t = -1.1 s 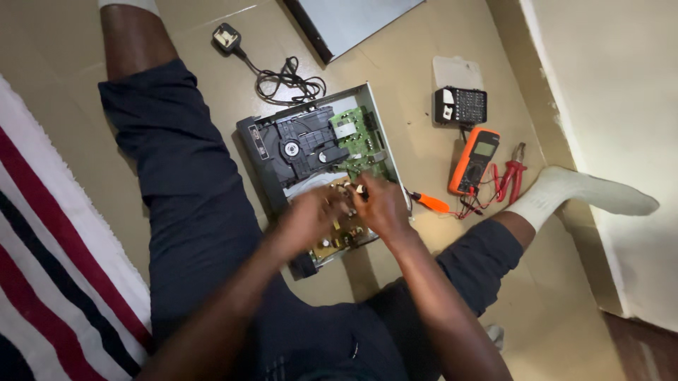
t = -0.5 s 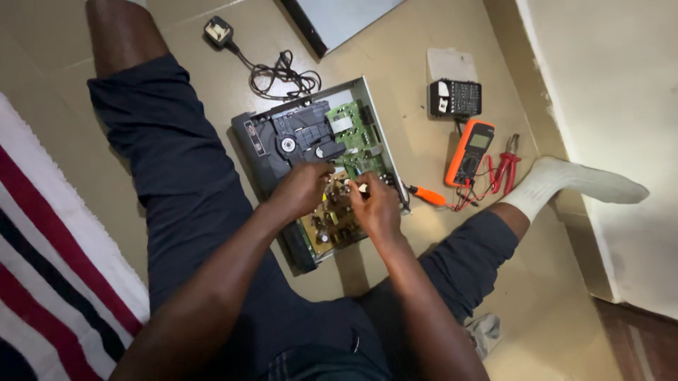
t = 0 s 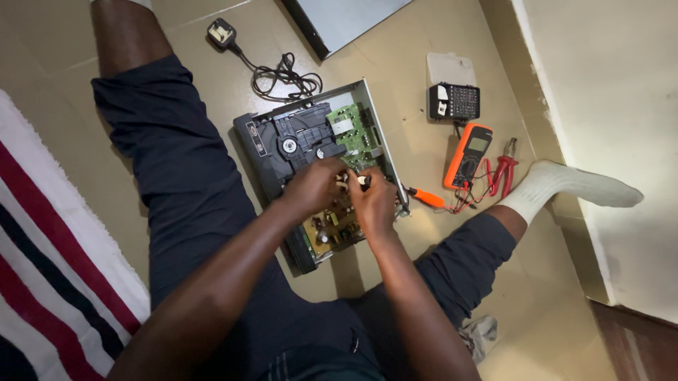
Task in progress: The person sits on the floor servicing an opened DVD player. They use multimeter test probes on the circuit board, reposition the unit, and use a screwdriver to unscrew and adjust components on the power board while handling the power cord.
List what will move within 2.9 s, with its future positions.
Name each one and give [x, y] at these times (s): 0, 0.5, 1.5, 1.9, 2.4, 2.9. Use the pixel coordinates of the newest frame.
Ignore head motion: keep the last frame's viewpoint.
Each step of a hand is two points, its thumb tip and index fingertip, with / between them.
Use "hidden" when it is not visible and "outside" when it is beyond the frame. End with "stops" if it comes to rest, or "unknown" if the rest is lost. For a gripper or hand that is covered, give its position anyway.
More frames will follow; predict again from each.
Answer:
left hand: [333, 189]/[348, 167] [343, 186]/[357, 174] [349, 179]/[360, 166] [356, 188]/[354, 168] [350, 185]/[358, 173] [349, 183]/[350, 171]
right hand: [349, 173]/[358, 174] [360, 185]/[361, 171] [361, 181]/[365, 168] [355, 170]/[370, 176] [358, 178]/[370, 179] [354, 182]/[353, 164]

